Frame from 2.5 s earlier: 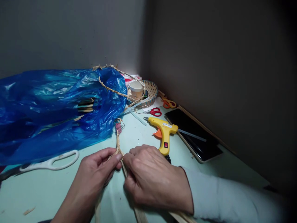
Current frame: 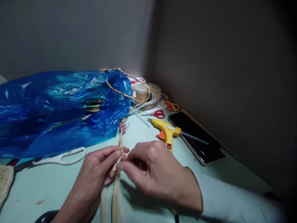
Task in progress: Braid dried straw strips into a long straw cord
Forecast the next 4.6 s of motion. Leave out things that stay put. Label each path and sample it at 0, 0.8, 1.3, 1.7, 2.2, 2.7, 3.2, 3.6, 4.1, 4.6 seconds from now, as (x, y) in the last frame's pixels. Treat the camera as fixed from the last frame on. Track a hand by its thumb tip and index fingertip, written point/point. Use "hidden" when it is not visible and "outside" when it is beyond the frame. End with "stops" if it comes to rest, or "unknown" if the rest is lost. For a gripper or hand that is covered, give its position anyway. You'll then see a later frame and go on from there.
left hand: (125, 149)/(127, 154) (127, 152)/(119, 142) (122, 154)/(119, 152) (121, 158)/(121, 165) (132, 172)/(128, 155) (130, 150)/(131, 149) (134, 153)/(129, 160) (134, 156)/(129, 160) (129, 155)/(129, 153) (129, 155)/(122, 146)
right hand: (121, 162)/(129, 165) (123, 155)/(122, 163) (124, 153)/(124, 160) (124, 152)/(123, 163) (124, 150)/(125, 160) (124, 153)/(121, 161) (130, 157)/(130, 164) (131, 164)/(133, 167) (122, 175)/(127, 174) (123, 159)/(129, 172)

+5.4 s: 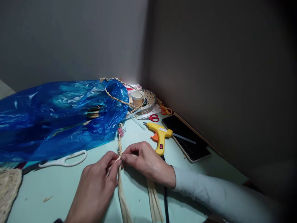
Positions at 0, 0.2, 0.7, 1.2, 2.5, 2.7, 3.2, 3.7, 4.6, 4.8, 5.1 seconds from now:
left hand: (123, 160)/(121, 167) (121, 159)/(120, 166) (125, 172)/(126, 163) (117, 162)/(119, 159) (130, 159)/(131, 160) (131, 158)/(131, 158) (126, 157)/(127, 153) (125, 157)/(119, 151) (123, 180)/(128, 168) (124, 185)/(129, 170) (119, 160)/(119, 159)
right hand: (123, 157)/(121, 165) (125, 157)/(123, 163) (126, 160)/(130, 172) (121, 158)/(123, 164) (132, 168)/(128, 169) (126, 172)/(124, 171) (114, 161)/(119, 162) (118, 158)/(121, 163) (122, 159)/(123, 163) (117, 162)/(124, 163) (121, 160)/(123, 162)

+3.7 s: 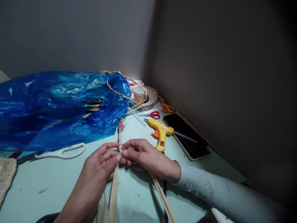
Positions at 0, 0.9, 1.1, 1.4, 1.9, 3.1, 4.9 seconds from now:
left hand: (126, 151)/(119, 145) (122, 175)/(128, 163) (123, 179)/(129, 165) (119, 154)/(119, 154) (125, 154)/(121, 167) (124, 155)/(125, 153) unknown
right hand: (118, 153)/(121, 158) (122, 153)/(124, 157) (118, 156)/(125, 157) (122, 154)/(123, 157) (129, 158)/(131, 163) (123, 156)/(126, 157) (124, 158)/(121, 170)

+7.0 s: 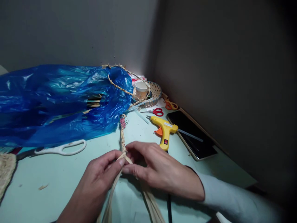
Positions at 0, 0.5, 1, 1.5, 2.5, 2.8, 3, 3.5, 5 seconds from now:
left hand: (128, 156)/(130, 164) (127, 162)/(123, 177) unknown
right hand: (125, 164)/(125, 160) (127, 157)/(125, 168) (126, 159)/(133, 175) (126, 159)/(122, 173) (129, 166)/(132, 173) (133, 165)/(139, 173) (133, 168)/(139, 178) (120, 184)/(127, 178) (121, 166)/(121, 181)

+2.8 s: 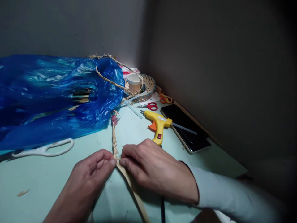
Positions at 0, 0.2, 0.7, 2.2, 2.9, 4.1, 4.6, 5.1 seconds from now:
left hand: (122, 161)/(117, 167) (122, 159)/(113, 173) (119, 157)/(113, 170) (116, 158)/(113, 152) (119, 161)/(115, 168) (117, 167)/(114, 179) unknown
right hand: (124, 162)/(131, 171) (124, 166)/(130, 176) (108, 184)/(118, 177) (108, 165)/(109, 181) (124, 167)/(128, 177) (119, 163)/(121, 177) (117, 165)/(122, 183) (114, 165)/(114, 188)

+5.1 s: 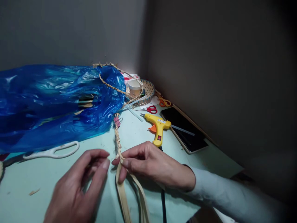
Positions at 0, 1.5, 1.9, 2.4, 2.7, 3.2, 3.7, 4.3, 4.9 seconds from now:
braided straw cord with loose strips: (120, 155) (121, 167) (120, 163) (116, 154) (116, 159) (117, 163) (118, 165) (122, 167) (123, 166)
left hand: (115, 161)/(110, 155) (125, 163)/(121, 176) (125, 165)/(122, 170) (123, 163)/(119, 164) (120, 166)/(116, 175) (117, 172)/(117, 179) (120, 198)/(127, 177) (127, 164)/(127, 171) (127, 170)/(124, 187)
right hand: (118, 163)/(119, 184) (128, 191)/(127, 187) (125, 168)/(123, 156) (115, 170)/(118, 171) (116, 175)/(120, 186) (120, 167)/(124, 184) (115, 173)/(111, 184) (118, 175)/(122, 196) (131, 178)/(132, 187)

